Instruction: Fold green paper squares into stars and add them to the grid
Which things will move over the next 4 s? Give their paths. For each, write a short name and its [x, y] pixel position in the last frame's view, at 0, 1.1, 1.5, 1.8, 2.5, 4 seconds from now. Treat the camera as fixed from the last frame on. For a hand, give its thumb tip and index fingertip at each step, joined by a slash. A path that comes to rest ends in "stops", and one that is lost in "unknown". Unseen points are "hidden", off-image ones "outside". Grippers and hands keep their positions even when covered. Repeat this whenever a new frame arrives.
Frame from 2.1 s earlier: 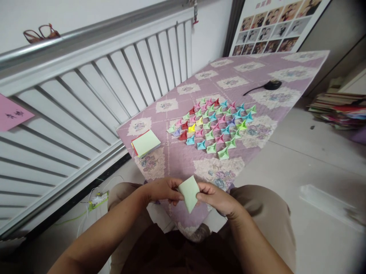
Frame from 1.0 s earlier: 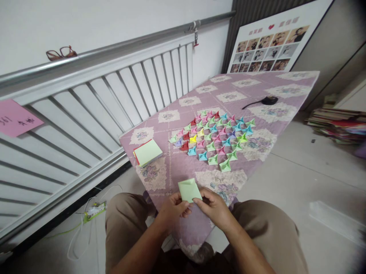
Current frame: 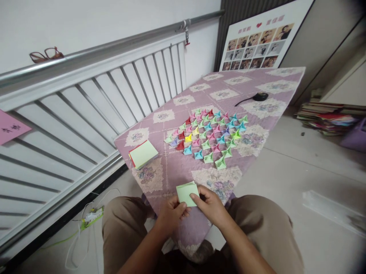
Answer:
left hand: [188, 204]/[188, 205] [188, 207]/[185, 212] [187, 207]/[185, 211] [187, 207]/[185, 211] [182, 193]/[181, 197] [184, 190]/[183, 192]
right hand: [191, 194]/[193, 199] [193, 191]/[196, 194] [193, 190]/[193, 182] [195, 189]/[197, 193] [191, 189]/[193, 195] [189, 194]/[190, 198]

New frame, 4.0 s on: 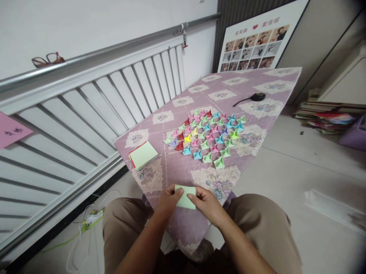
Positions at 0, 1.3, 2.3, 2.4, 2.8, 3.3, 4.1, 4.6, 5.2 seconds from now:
folded light green paper square: [185, 196] [184, 195] [177, 189] [176, 188] [182, 190] [184, 189] [179, 185] [181, 182] [185, 180]
left hand: [183, 189]/[183, 191] [182, 188]/[182, 190] [174, 183]/[173, 184] [173, 183]/[172, 184] [178, 184]/[178, 185] [184, 188]/[183, 186] [171, 179]/[171, 184] [183, 191]/[182, 192] [187, 188]/[185, 191]
right hand: [188, 194]/[189, 197] [191, 186]/[193, 194] [186, 192]/[191, 199] [186, 193]/[192, 200] [184, 192]/[184, 194] [186, 190]/[186, 193] [188, 189]/[193, 198] stops

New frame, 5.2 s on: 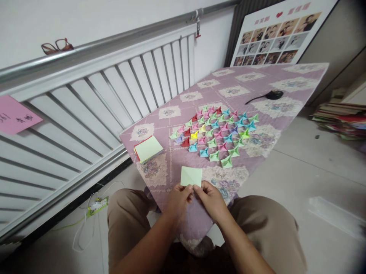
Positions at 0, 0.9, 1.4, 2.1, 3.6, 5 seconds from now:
folded light green paper square: [191, 177] [191, 182] [189, 189] stops
left hand: [193, 185]/[191, 188] [188, 187]/[187, 189] [180, 191]/[182, 182] [196, 218]/[194, 197] [181, 189]/[181, 182] [179, 188]/[181, 188]
right hand: [194, 185]/[199, 193] [195, 184]/[197, 188] [196, 189]/[194, 183] [197, 188]/[196, 180] [194, 187]/[194, 187] [195, 193]/[194, 193]

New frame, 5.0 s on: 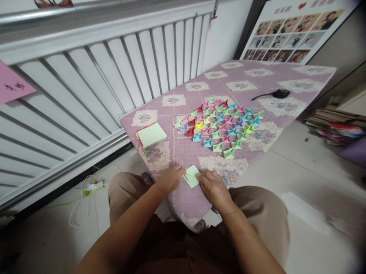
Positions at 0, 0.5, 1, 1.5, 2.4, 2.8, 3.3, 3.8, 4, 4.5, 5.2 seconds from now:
left hand: [183, 174]/[184, 175] [183, 176]/[184, 176] [184, 177]/[184, 177] [185, 179]/[189, 176] [179, 180]/[184, 175] [179, 180]/[183, 175] [189, 186]/[192, 181] [189, 190]/[196, 183] [189, 189]/[195, 183] [189, 190]/[195, 183] [187, 180]/[192, 178]
right hand: [200, 179]/[197, 179] [200, 180]/[197, 180] [201, 179]/[196, 180] [204, 182]/[199, 178] [200, 186]/[195, 179] [206, 187]/[201, 179] [205, 186]/[202, 180] [199, 175]/[200, 169] [199, 174]/[199, 171] [199, 174]/[199, 174] [200, 176]/[200, 178]

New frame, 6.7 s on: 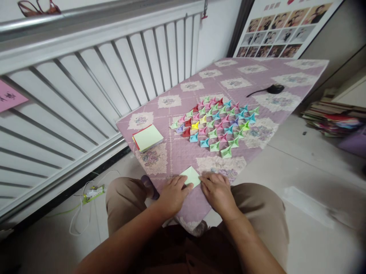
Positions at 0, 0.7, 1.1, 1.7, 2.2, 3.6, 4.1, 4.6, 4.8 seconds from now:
left hand: [185, 193]/[192, 185] [186, 193]/[192, 185] [185, 193]/[192, 186] [182, 195]/[191, 186] [181, 198]/[191, 186] [189, 195]/[194, 186] [181, 176]/[184, 175] [188, 176]/[185, 170] [189, 176]/[186, 171]
right hand: [203, 182]/[198, 177] [197, 192]/[194, 182] [202, 180]/[201, 179] [194, 176]/[197, 179] [194, 175]/[200, 165] [195, 176]/[201, 165] [195, 175]/[200, 165] stops

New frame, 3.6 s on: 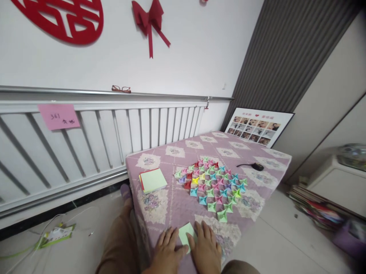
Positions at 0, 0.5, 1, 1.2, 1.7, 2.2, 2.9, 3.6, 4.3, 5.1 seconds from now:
folded light green paper square: [186, 236] [187, 234] [187, 234] [187, 235] [187, 239] [185, 228] [184, 233] [184, 238] stops
left hand: [182, 258]/[189, 247] [178, 231]/[181, 230] [184, 233]/[182, 224] [185, 232]/[182, 225] [183, 232]/[183, 231] [181, 224]/[183, 224] [179, 232]/[178, 234] [176, 243]/[175, 244] [176, 237]/[174, 239] [177, 235]/[173, 237]
right hand: [191, 234]/[197, 223] [191, 233]/[195, 222] [189, 233]/[194, 224] [189, 233]/[194, 223] [189, 236]/[190, 228] [188, 227]/[187, 230] [187, 234]/[184, 234] [190, 245]/[190, 247] [192, 239]/[194, 248] [191, 239]/[195, 248]

